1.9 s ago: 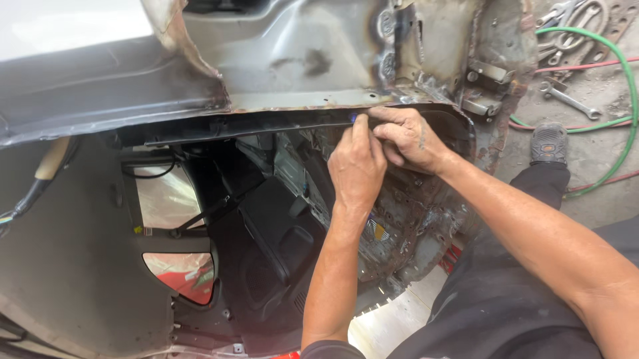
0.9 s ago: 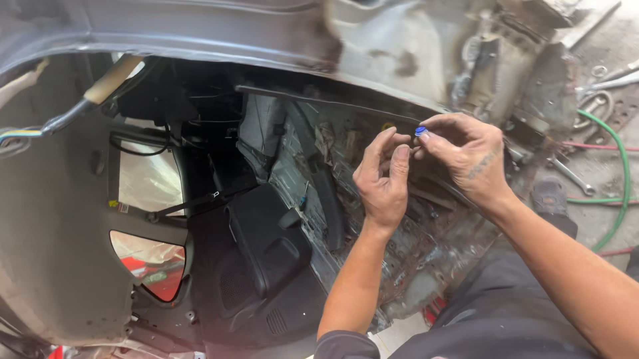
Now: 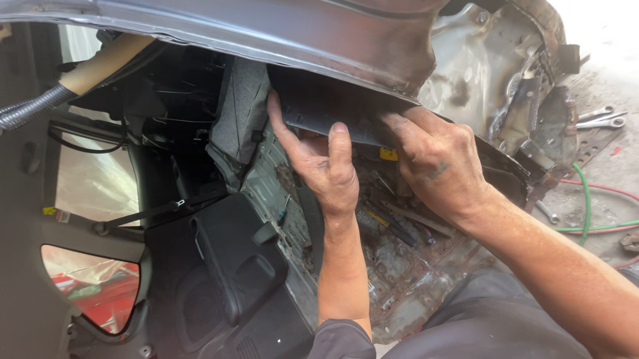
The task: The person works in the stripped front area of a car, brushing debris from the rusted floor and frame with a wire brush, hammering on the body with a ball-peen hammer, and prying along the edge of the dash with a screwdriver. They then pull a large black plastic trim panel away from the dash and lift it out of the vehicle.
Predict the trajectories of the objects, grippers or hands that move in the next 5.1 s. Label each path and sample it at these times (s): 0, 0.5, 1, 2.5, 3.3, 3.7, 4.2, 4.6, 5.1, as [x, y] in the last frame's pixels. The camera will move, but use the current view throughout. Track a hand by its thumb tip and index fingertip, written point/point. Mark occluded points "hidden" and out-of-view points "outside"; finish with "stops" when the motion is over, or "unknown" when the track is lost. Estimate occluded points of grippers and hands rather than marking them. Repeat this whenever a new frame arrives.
black plastic trim panel: [367, 115] [364, 111] [371, 102] [392, 108] [389, 105] [387, 107] [392, 111] [393, 110] [396, 106]
left hand: [342, 129]/[275, 94] [344, 130]/[281, 98] [353, 120]/[290, 91] [354, 97]/[306, 68] [359, 95]/[304, 70] [362, 99]/[298, 66] [365, 100]/[296, 75] [364, 97]/[295, 72] [368, 91]/[295, 69]
right hand: [406, 139]/[387, 113] [403, 138]/[380, 115] [392, 117]/[391, 110] [428, 144]/[410, 105] [419, 139]/[410, 103] [426, 146]/[412, 111] [444, 146]/[419, 116] [443, 147]/[420, 118] [441, 142]/[421, 114]

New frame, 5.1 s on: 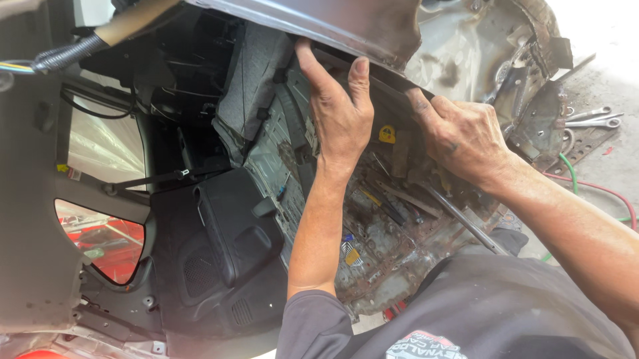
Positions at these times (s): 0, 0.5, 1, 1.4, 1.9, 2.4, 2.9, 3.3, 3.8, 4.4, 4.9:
black plastic trim panel: [389, 82] [419, 109] [403, 113] [401, 104] [401, 107] [404, 115] [402, 109] [405, 107] [403, 121] [406, 137] [415, 134]
left hand: [363, 64]/[301, 40] [342, 64]/[282, 56] [325, 64]/[262, 60] [347, 63]/[283, 59] [347, 64]/[280, 57] [334, 69]/[269, 67] [351, 66]/[283, 58] [352, 60]/[285, 54] [323, 73]/[260, 73] [293, 95]/[241, 80] [319, 79]/[253, 76]
right hand: [428, 120]/[412, 92] [519, 143]/[518, 132] [448, 153]/[458, 140] [447, 150]/[453, 133] [447, 156]/[452, 138] [446, 157]/[448, 138] [451, 159]/[457, 141] [452, 156]/[455, 138] [445, 158]/[455, 140] [432, 156]/[446, 121] [489, 178]/[507, 156]

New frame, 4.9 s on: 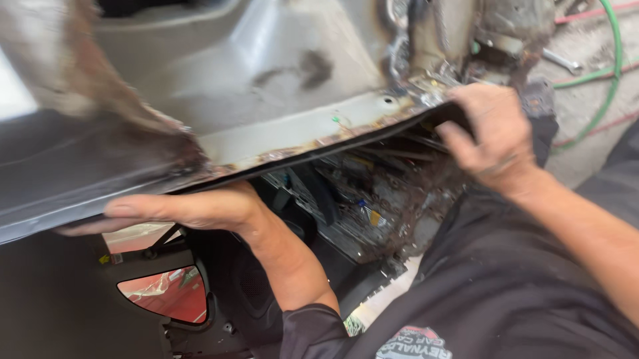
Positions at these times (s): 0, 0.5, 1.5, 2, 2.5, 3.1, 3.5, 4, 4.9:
black plastic trim panel: [310, 156] [308, 145] [322, 148] [322, 149] [282, 127] [296, 134] [293, 153] [285, 109] [368, 149]
left hand: [125, 206]/[78, 222] [126, 172]/[63, 206] [112, 181]/[62, 161] [108, 179]/[15, 209] [155, 145]/[58, 195] [205, 174]/[171, 130] [295, 152]/[250, 132] [335, 122]/[323, 89] [283, 100]/[255, 53]
right hand: [448, 127]/[457, 95] [456, 116]/[474, 97] [456, 113]/[467, 90] [439, 113]/[452, 93] [428, 91]/[432, 72] [436, 97]/[441, 75] [448, 101]/[447, 80] [448, 95]/[451, 76] [508, 100]/[510, 70]

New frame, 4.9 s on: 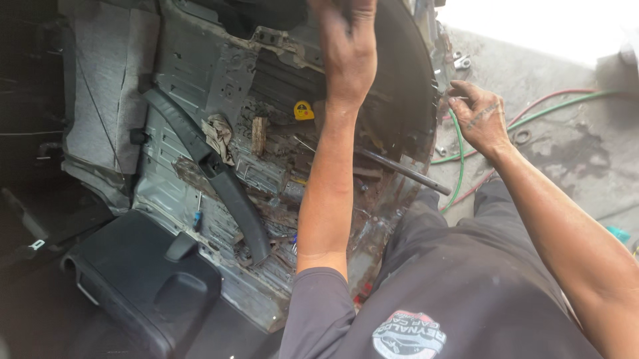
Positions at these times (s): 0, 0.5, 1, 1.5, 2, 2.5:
black plastic trim panel: [404, 70] [407, 93] [408, 109] [276, 65] [265, 102] [260, 120]
right hand: [455, 101]/[454, 84] [496, 131]/[494, 117] [491, 162]/[489, 151] [468, 185]/[462, 175] [479, 189]/[473, 178] unknown

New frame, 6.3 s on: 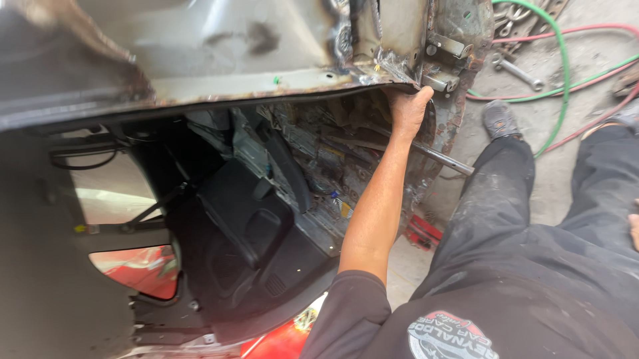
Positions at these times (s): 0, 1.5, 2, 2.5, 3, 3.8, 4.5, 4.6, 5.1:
black plastic trim panel: [265, 102] hidden [208, 109] [201, 107] [277, 126] [277, 126] [277, 126] [277, 126] [231, 107]
long screwdriver: hidden hidden hidden hidden hidden [347, 150] [431, 159] [444, 152] [463, 130]

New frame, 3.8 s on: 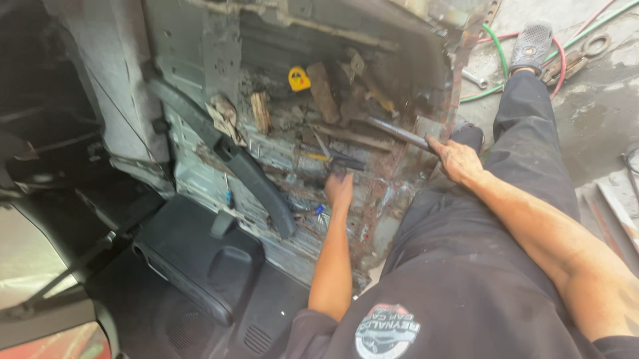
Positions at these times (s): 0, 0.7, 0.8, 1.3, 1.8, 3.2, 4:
black plastic trim panel: [369, 15] [369, 15] [369, 15] [308, 3] outside [275, 21] [285, 39]
long screwdriver: [327, 157] [467, 123] [477, 115] [502, 84] [507, 74] [513, 110] [456, 110]
left hand: [350, 173]/[342, 174] [442, 149]/[433, 131] [408, 88]/[390, 72] [397, 48]/[386, 32] [400, 45]/[390, 35] [406, 54]/[402, 54] [405, 62]/[406, 59]
right hand: [445, 159]/[429, 136] [483, 157]/[478, 128] [506, 150]/[498, 116] [548, 122]/[530, 91] [555, 124]/[526, 71] [565, 143]/[538, 104] [519, 148]/[490, 103]

